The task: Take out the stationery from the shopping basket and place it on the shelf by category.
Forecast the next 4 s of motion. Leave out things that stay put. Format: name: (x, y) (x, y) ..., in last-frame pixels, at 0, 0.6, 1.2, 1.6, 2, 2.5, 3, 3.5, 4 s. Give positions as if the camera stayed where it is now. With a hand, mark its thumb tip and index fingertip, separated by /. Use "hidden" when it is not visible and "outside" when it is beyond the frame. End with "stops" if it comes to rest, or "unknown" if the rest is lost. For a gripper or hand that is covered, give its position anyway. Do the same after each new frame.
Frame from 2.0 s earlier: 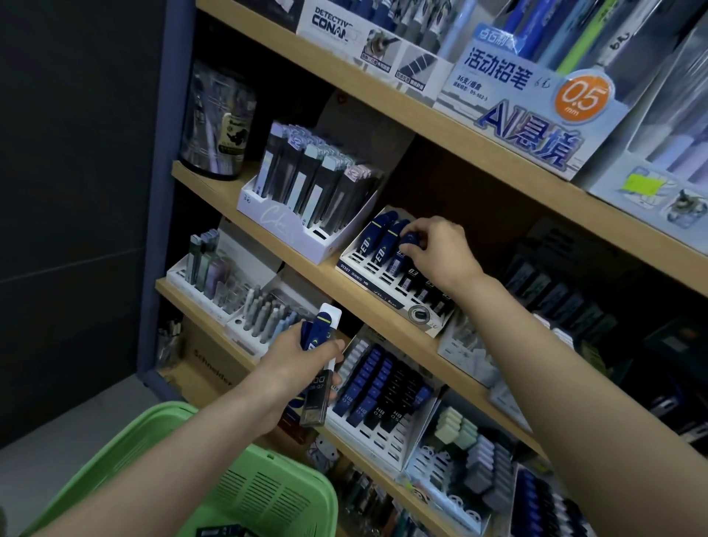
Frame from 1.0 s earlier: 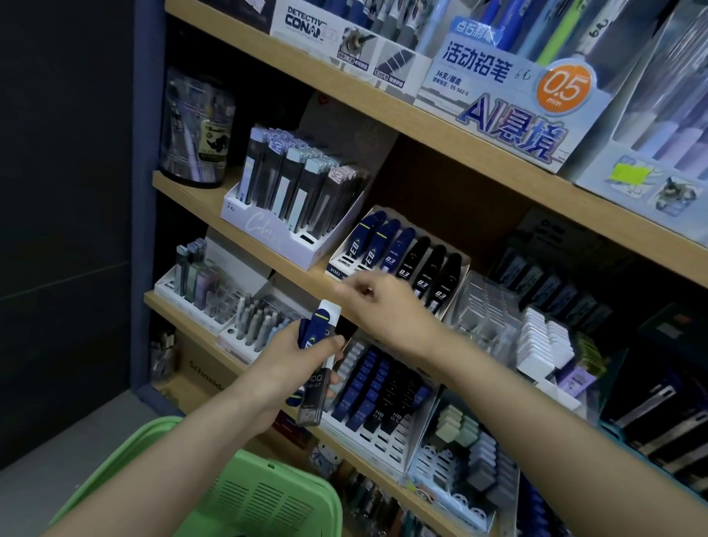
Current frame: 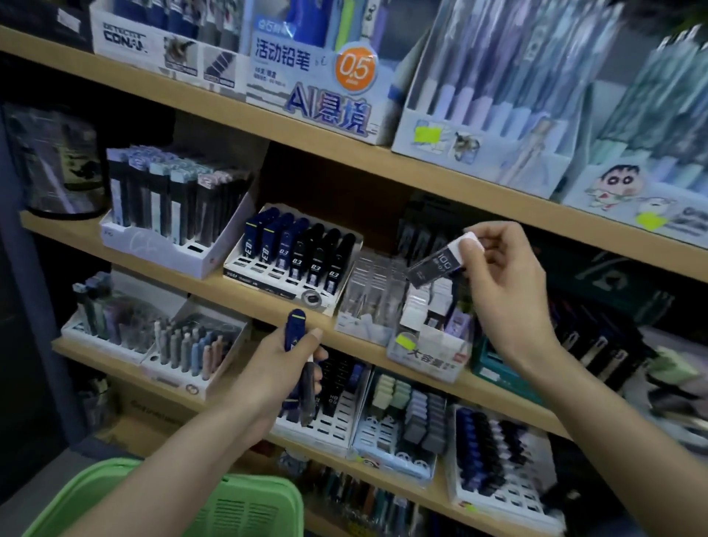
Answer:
white-capped lead refill case: (445, 260) (442, 305) (439, 307) (443, 322) (443, 322) (443, 322) hidden hidden hidden
white-capped lead refill case: (308, 393) (362, 405) (360, 404) (358, 390) (389, 389) (469, 290) (445, 312) (441, 311) (451, 309)
navy lead case with yellow stripe: (294, 349) (345, 351) (339, 352) (324, 341) (332, 344) (356, 369) (361, 380) (363, 375) (378, 377)
left hand: (319, 326)/(325, 340) (372, 334)/(378, 341) (365, 334)/(371, 350) (350, 321)/(360, 336) (358, 332)/(372, 344) (373, 353)/(366, 359) (380, 355)/(378, 368) (377, 351)/(379, 365) (399, 353)/(399, 367)
right hand: (464, 234)/(464, 234) (447, 289)/(446, 282) (436, 285)/(439, 269) (339, 391)/(352, 362) (375, 401)/(378, 376) (458, 287)/(476, 264) (434, 312)/(444, 296) (439, 302)/(442, 294) (395, 331)/(393, 336)

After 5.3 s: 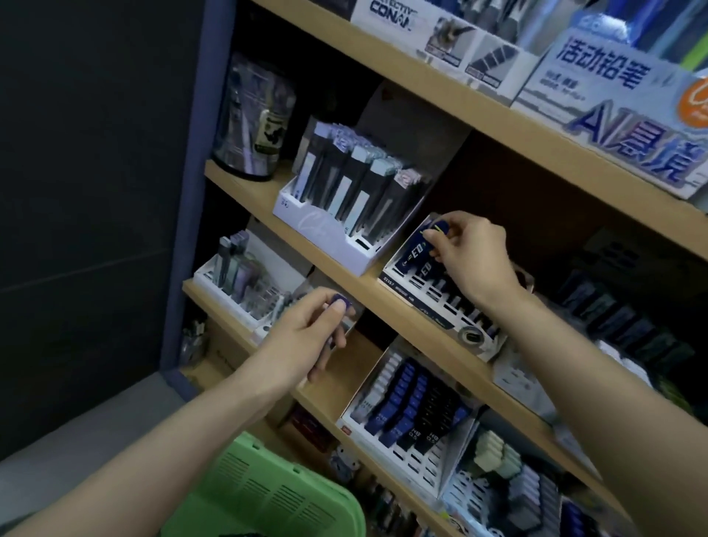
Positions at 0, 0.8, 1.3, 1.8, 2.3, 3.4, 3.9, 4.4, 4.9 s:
navy lead case with yellow stripe: (335, 313) (343, 306) (379, 314) (468, 325) (451, 253) (434, 259) (435, 260) (444, 264) hidden
left hand: (341, 299)/(356, 314) (350, 303)/(351, 307) (376, 321)/(370, 312) (465, 328)/(455, 310) (407, 305)/(423, 274) (403, 310)/(424, 275) (396, 309)/(421, 274) (284, 424)/(279, 412) (119, 482)/(112, 461)
right hand: (427, 226)/(426, 227) (418, 227)/(424, 214) (404, 306)/(401, 326) (445, 350)/(457, 303) (457, 233)/(463, 224) (437, 239)/(437, 226) (443, 246)/(445, 230) (387, 357)/(389, 345) outside/(216, 512)

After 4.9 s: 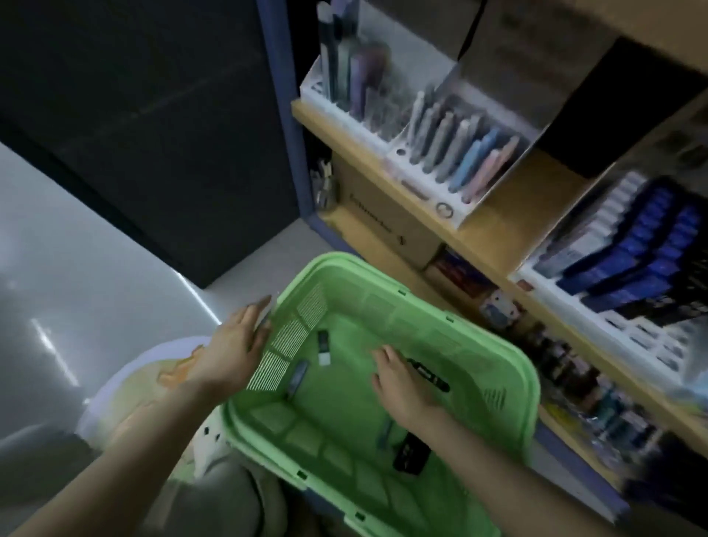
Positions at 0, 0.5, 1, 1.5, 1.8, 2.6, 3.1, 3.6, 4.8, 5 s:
green shopping basket: (376, 404) (368, 371) (366, 371) (372, 375) (390, 385) stops
white-capped lead refill case: (323, 347) (320, 339) (294, 375) (308, 360) (332, 350) (320, 356) (326, 354) (321, 360) (344, 395) (347, 394)
purple lead refill case: (297, 379) (297, 379) (296, 377) (295, 375) (327, 358) (311, 358) (316, 358) (312, 364) hidden hidden
blue lead refill case: (394, 362) (394, 362) (394, 362) (394, 362) (394, 362) (387, 361) (375, 419) (389, 452) (371, 376) (391, 388)
clear lead refill case: (385, 433) (385, 433) (385, 433) (385, 433) (385, 433) (385, 433) (385, 433) hidden (401, 391) (439, 394)
left hand: (274, 317)/(268, 298) (271, 317)/(281, 306) (268, 322)/(275, 301) (267, 325)/(271, 302) (321, 348)/(312, 337) (326, 354)/(328, 356) (332, 354)/(333, 356) (328, 360)/(327, 356) (381, 379)/(383, 401) (387, 368)/(395, 401)
right hand: (373, 368)/(367, 345) (311, 350)/(317, 355) (296, 385)/(294, 392) (291, 374)/(287, 380) (321, 368)/(322, 365) (393, 380)/(395, 355) (380, 417)/(372, 406) (396, 463)/(397, 441) (385, 397)/(363, 425) (419, 404)/(396, 424)

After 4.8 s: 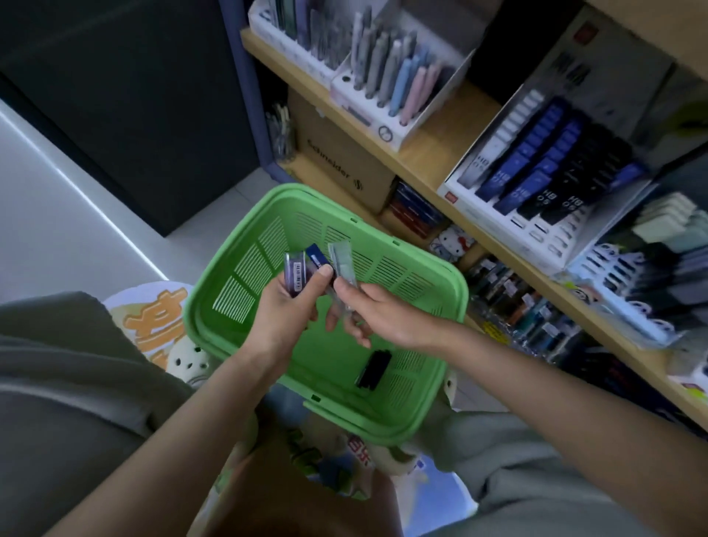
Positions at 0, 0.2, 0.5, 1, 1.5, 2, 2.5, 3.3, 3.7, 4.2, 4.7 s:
white-capped lead refill case: (295, 273) (294, 261) (335, 236) (514, 76) (689, 16) outside outside outside outside outside outside
purple lead refill case: hidden hidden hidden hidden (651, 167) (680, 174) (682, 173) outside outside hidden hidden
blue lead refill case: (320, 264) (334, 265) (384, 244) (584, 112) outside outside outside outside outside outside outside
clear lead refill case: (343, 268) (369, 258) (446, 227) outside outside outside outside hidden hidden hidden hidden
clear lead refill case: hidden (341, 297) (384, 283) (569, 169) outside outside outside outside outside (683, 83) (548, 65)
left hand: (328, 264)/(330, 283) (330, 245)/(337, 274) (382, 219)/(385, 265) (590, 63)/(571, 141) outside outside outside outside outside outside outside
right hand: (330, 277)/(312, 299) (355, 272)/(337, 289) (434, 239)/(432, 288) outside unknown

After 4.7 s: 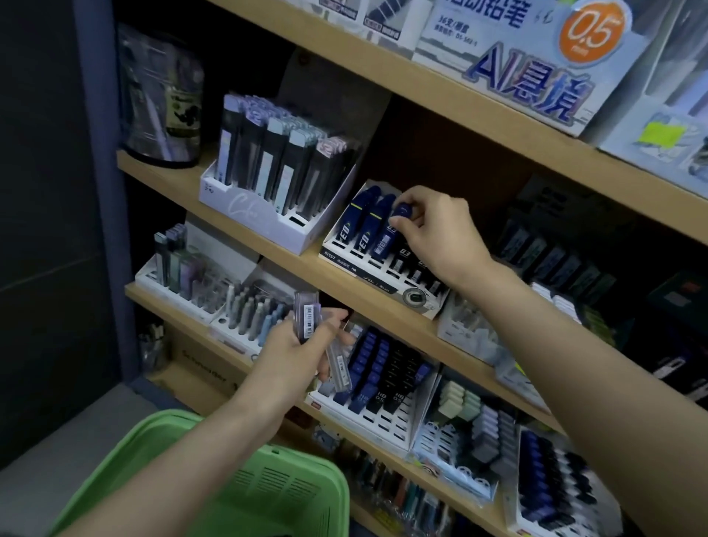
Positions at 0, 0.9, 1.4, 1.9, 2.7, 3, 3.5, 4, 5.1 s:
white-capped lead refill case: (308, 318) (300, 302) (296, 291) (383, 309) (425, 365) (422, 366) (441, 369) (489, 379) (591, 332)
purple lead refill case: hidden hidden hidden hidden (413, 411) (411, 414) (430, 418) (474, 385) (522, 376)
clear lead refill case: (337, 365) (331, 347) (336, 323) (439, 345) (526, 316) (515, 317) (519, 314) hidden hidden
left hand: (335, 313)/(352, 309) (328, 296)/(342, 297) (322, 278)/(336, 289) (420, 313)/(429, 312) (451, 345)/(451, 357) (446, 350)/(447, 356) (451, 345)/(476, 370) (523, 362)/(509, 366) (527, 364)/(536, 380)
right hand: (391, 212)/(390, 201) (383, 235)/(389, 216) (339, 272)/(345, 249) (413, 346)/(429, 292) (522, 297)/(541, 286) (510, 306)/(513, 300) (525, 288)/(522, 273) (500, 378)/(510, 357) (606, 325)/(621, 323)

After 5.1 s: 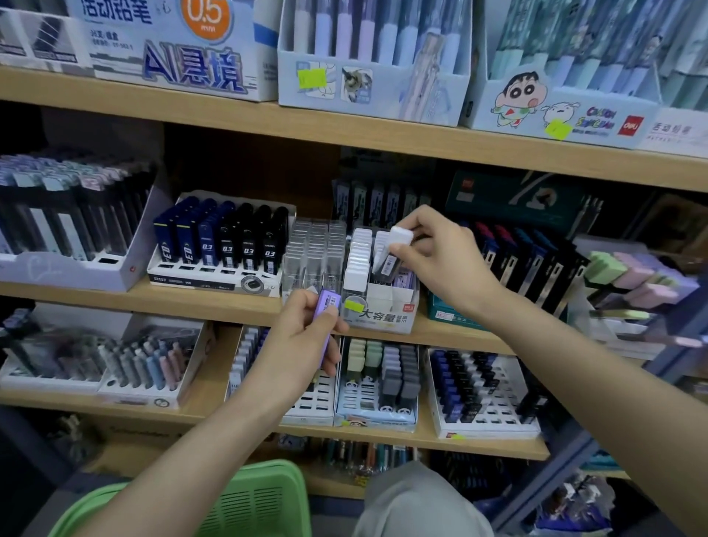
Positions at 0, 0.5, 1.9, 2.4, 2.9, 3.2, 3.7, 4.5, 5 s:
white-capped lead refill case: (392, 254) (380, 284) (385, 274) stops
purple lead refill case: (326, 316) (335, 315) (355, 324) (400, 317) (411, 252) (407, 262) (404, 271) (408, 273) hidden
left hand: (330, 304)/(336, 314) (343, 305)/(348, 318) (362, 334)/(365, 323) (411, 309)/(402, 294) (379, 278)/(385, 249) (379, 283)/(387, 245) (380, 284)/(386, 245) (382, 282)/(388, 246) (283, 354)/(287, 332)
right hand: (392, 244)/(397, 238) (373, 272)/(378, 264) (356, 317)/(350, 313) (384, 332)/(388, 278) (411, 234)/(422, 222) (406, 245)/(406, 227) (407, 262)/(404, 254) (410, 255)/(398, 245) (357, 318)/(354, 304)

